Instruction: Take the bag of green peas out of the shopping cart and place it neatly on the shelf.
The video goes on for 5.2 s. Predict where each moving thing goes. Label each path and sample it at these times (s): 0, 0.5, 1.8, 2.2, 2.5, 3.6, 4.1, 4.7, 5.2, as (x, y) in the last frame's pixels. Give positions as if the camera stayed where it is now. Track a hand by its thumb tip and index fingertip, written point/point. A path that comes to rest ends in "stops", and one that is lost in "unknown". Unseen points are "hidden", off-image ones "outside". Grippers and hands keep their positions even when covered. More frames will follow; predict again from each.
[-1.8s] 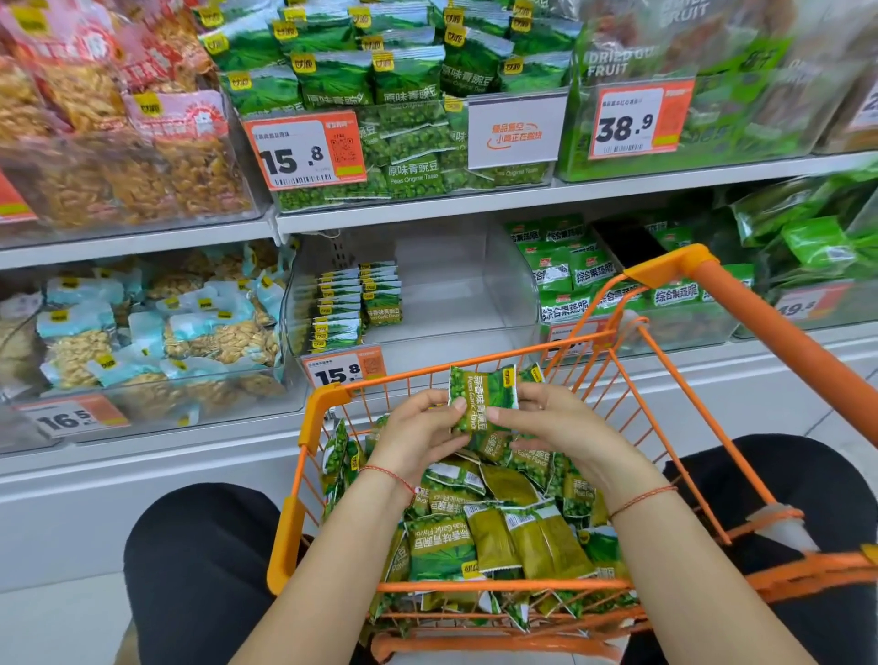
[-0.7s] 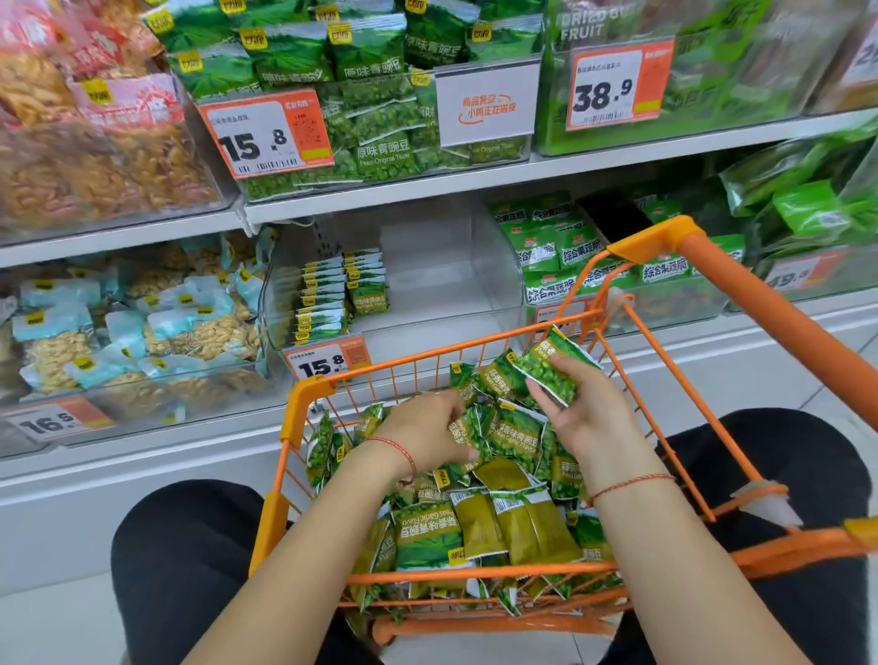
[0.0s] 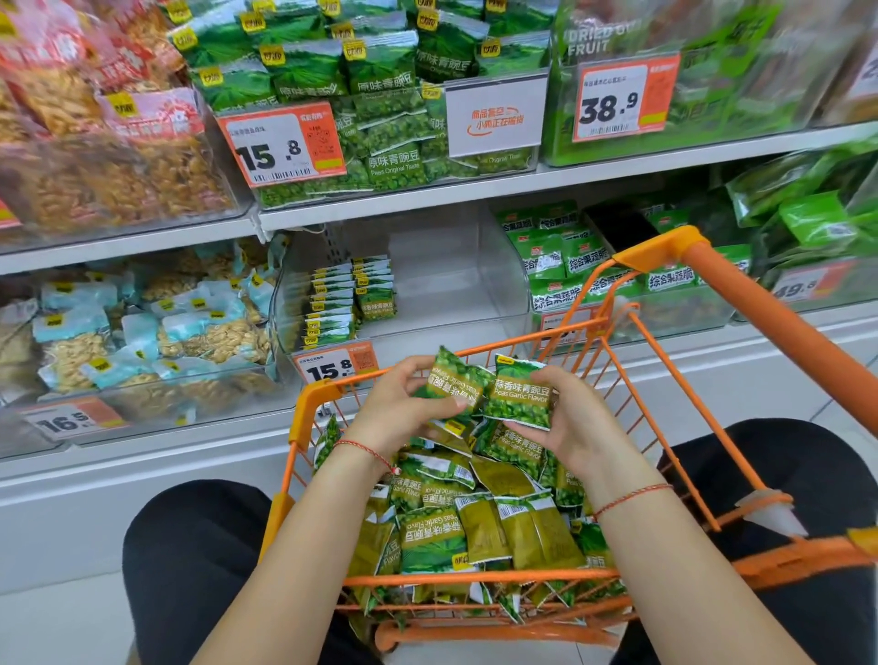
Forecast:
green pea snack bag: (521, 392) (517, 398) (559, 373) (545, 373) (487, 374) (325, 262) (334, 294) (325, 279) (325, 279)
green pea snack bag: (457, 383) (485, 405) (561, 371) (550, 373) hidden hidden hidden hidden hidden
green pea snack bag: hidden hidden (531, 426) (452, 377) (466, 365) (381, 298) (383, 325) (383, 336) (387, 329)
left hand: (467, 399)/(451, 364) (486, 389)/(473, 369) (537, 426)/(515, 406) (441, 354)/(429, 340) (453, 342)/(451, 340) (288, 280)/(293, 267) (279, 288)/(286, 275) (284, 291)/(292, 280) (285, 291)/(292, 282)
right hand: (521, 377)/(522, 373) (498, 354)/(488, 365) (556, 354)/(564, 353) (547, 361)/(553, 357) (486, 365)/(503, 351) (373, 306)/(377, 284) (378, 328)/(384, 319) (373, 348)/(393, 330) (385, 333)/(401, 290)

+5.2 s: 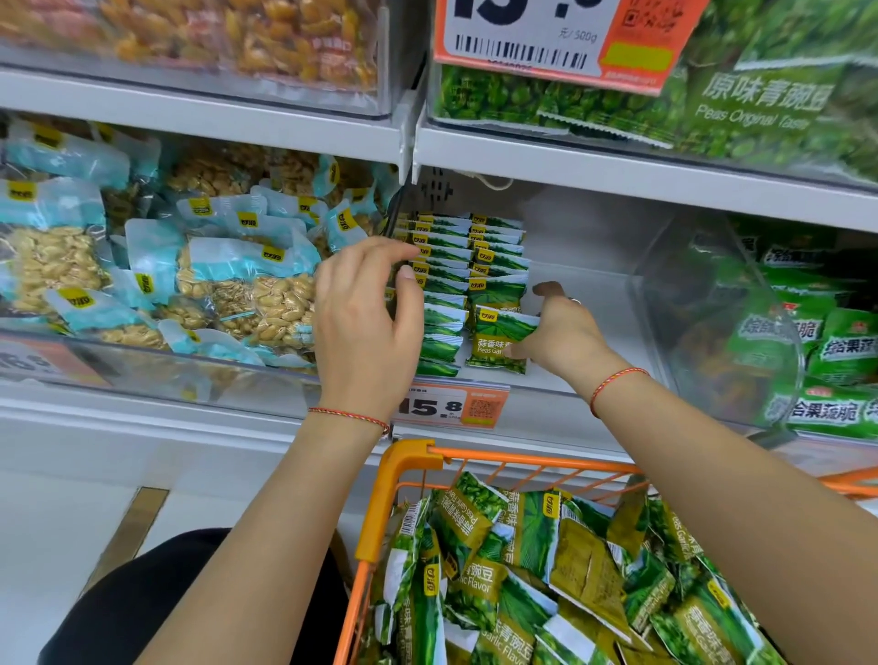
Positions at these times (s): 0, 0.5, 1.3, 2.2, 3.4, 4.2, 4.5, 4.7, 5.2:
green pea snack bag: (501, 340) (499, 330) (498, 334) (492, 334) hidden (524, 374) stops
left hand: (400, 269)/(412, 252) (401, 268)/(413, 254) (403, 271)/(417, 258) (405, 274)/(419, 264) (660, 478)/(650, 444) outside/(762, 613) (721, 636)/(754, 634) outside/(746, 632) outside/(780, 645)
right hand: (501, 349)/(536, 288) (511, 337)/(531, 304) (499, 346)/(527, 330) (478, 340)/(510, 305) (687, 379)/(696, 376) outside outside outside outside/(822, 615)

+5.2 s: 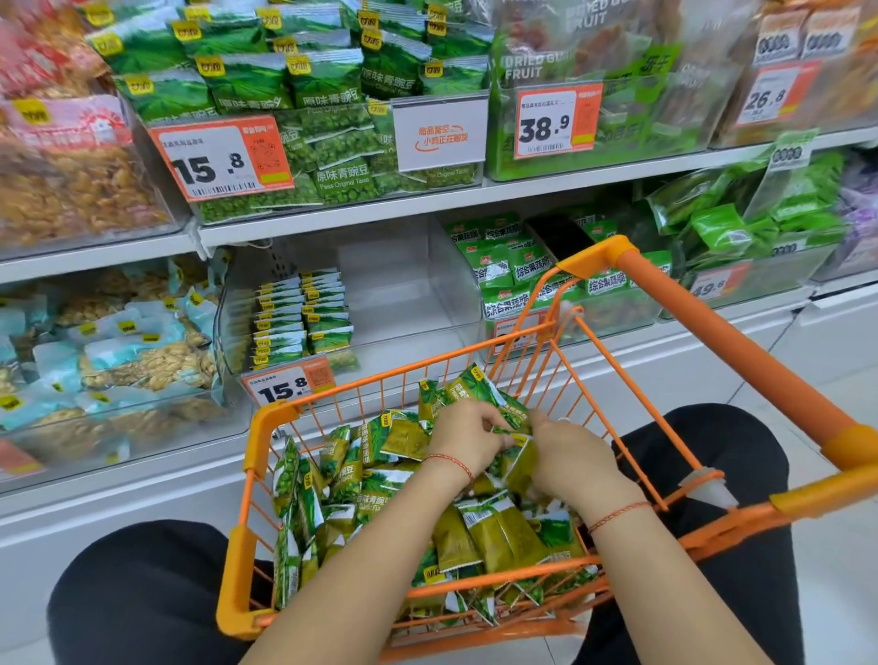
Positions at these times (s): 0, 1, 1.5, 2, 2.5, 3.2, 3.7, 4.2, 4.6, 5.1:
green pea snack bag: (519, 463) (437, 407) (423, 408) (392, 390) (424, 373) (415, 417) (433, 407) (443, 390) (430, 383) (497, 366)
green pea snack bag: (502, 450) (400, 400) (384, 401) (372, 405) (390, 432) (402, 412) (414, 393) hidden hidden hidden
green pea snack bag: hidden (370, 383) (366, 396) (358, 393) (360, 389) (397, 411) hidden hidden hidden hidden
left hand: (515, 431)/(508, 424) (381, 402)/(375, 370) (393, 390)/(402, 385) (378, 386)/(391, 379) (363, 378)/(365, 386) (439, 427)/(417, 392) (425, 388)/(409, 361) (442, 375)/(399, 343) (425, 364)/(413, 369) (478, 452)/(441, 440)
right hand: (538, 485)/(531, 403) (422, 401)/(430, 392) (412, 402)/(409, 396) (409, 413)/(396, 383) (446, 364)/(445, 361) (423, 394)/(430, 403) (419, 378)/(441, 376) (440, 365)/(444, 361) (429, 379)/(438, 367) (496, 361)/(499, 361)

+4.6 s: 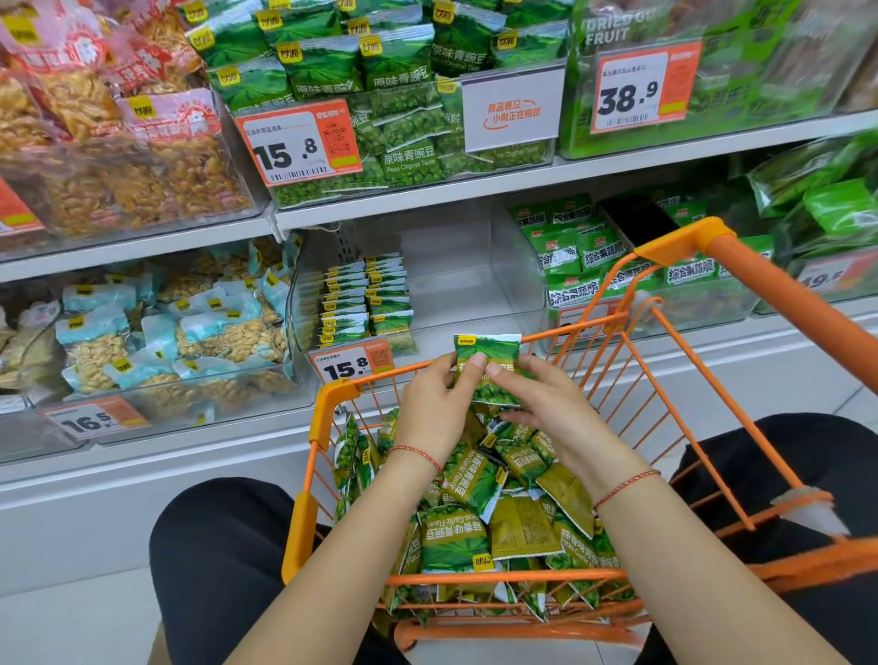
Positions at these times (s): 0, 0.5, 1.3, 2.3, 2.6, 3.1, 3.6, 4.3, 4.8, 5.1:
green pea snack bag: (488, 369) (559, 355) (528, 360) hidden hidden hidden hidden hidden hidden hidden
green pea snack bag: hidden (517, 429) (489, 349) (454, 336) (425, 271) (402, 320) (395, 338) stops
left hand: (483, 350)/(470, 355) (534, 444)/(496, 429) (476, 355)/(456, 355) (435, 339)/(447, 328) (366, 290)/(371, 282) (339, 297)/(347, 287) (338, 293)/(348, 286) stops
right hand: (486, 366)/(497, 354) (558, 351)/(561, 351) (503, 363)/(509, 352) (436, 341)/(449, 323) (417, 278)/(426, 268) (397, 330)/(406, 316) (389, 352)/(399, 346) (386, 344)/(401, 341) (390, 341)/(392, 327) (392, 341)/(389, 324)

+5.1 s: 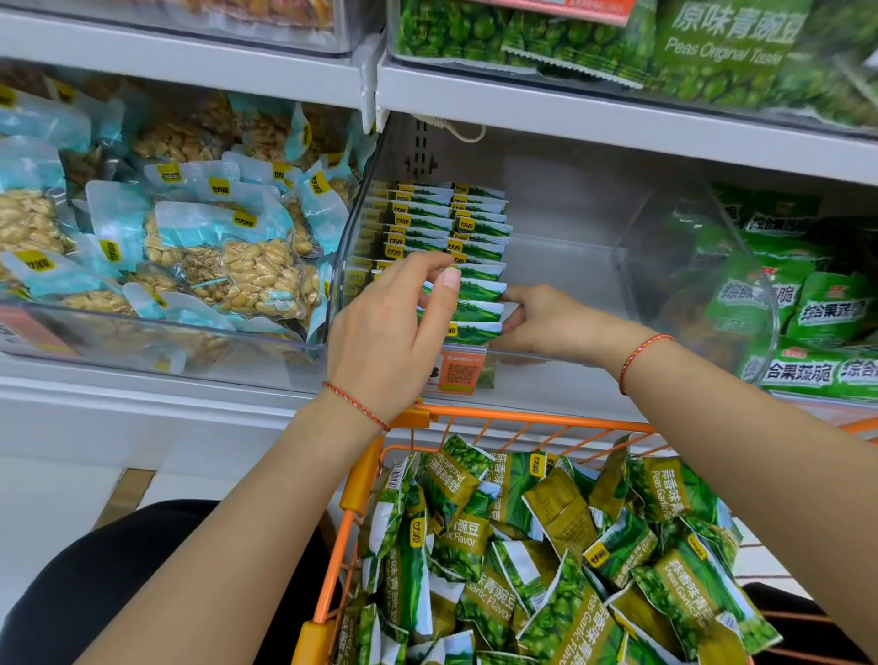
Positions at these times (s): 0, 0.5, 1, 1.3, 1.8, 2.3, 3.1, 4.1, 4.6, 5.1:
green pea snack bag: (561, 511) (561, 511) (569, 528) (585, 524) (595, 544) (603, 512) (633, 268) (504, 355) (476, 357) (483, 357)
green pea snack bag: (612, 481) (612, 481) (616, 481) (608, 472) (575, 474) hidden hidden hidden hidden hidden
left hand: (448, 267)/(455, 254) (452, 279)/(462, 267) (502, 514)/(583, 491) (575, 522)/(577, 490) (610, 560)/(557, 550) (581, 498)/(555, 506) (493, 318)/(477, 303) (473, 299)/(458, 302) (460, 247)/(468, 244) (414, 314)/(411, 316)
right hand: (475, 340)/(471, 306) (517, 308)/(530, 308) (625, 491)/(633, 477) (632, 479)/(615, 480) (637, 524)/(573, 507) (635, 483)/(593, 458) (602, 282)/(630, 256) (498, 372)/(497, 345) (491, 350)/(505, 342) (508, 363)/(512, 357)

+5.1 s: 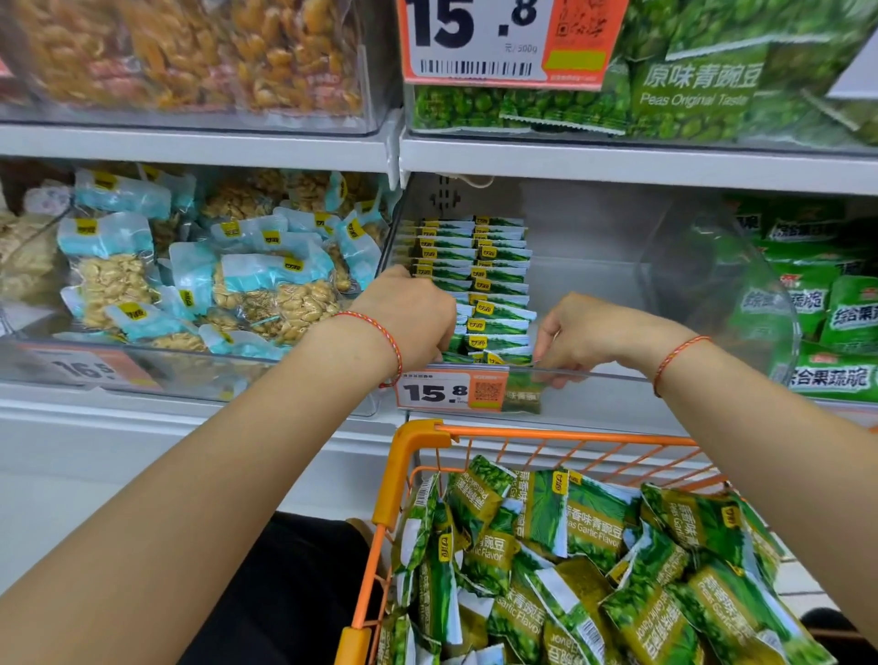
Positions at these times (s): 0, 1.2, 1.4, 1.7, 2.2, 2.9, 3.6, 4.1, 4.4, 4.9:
green pea snack bag: hidden hidden hidden hidden hidden hidden (581, 521) (574, 511) (595, 506) (729, 502)
green pea snack bag: hidden hidden hidden hidden hidden (669, 633) (766, 507) (722, 518) (712, 495) (782, 509)
left hand: (442, 339)/(439, 341) (430, 322)/(435, 318) (419, 344)/(423, 357) (428, 341)/(418, 338) (430, 328)/(423, 333) (621, 569)/(543, 565) (583, 519)/(617, 524) (616, 535)/(554, 463) (653, 543)/(549, 430) (728, 486)/(722, 464)
right hand: (532, 380)/(536, 374) (479, 331)/(508, 348) (504, 357)/(500, 360) (527, 360)/(523, 360) (504, 367)/(507, 365) (661, 566)/(682, 578) (725, 518)/(743, 509) (707, 512)/(739, 553) (718, 500)/(720, 453) (827, 500)/(751, 484)

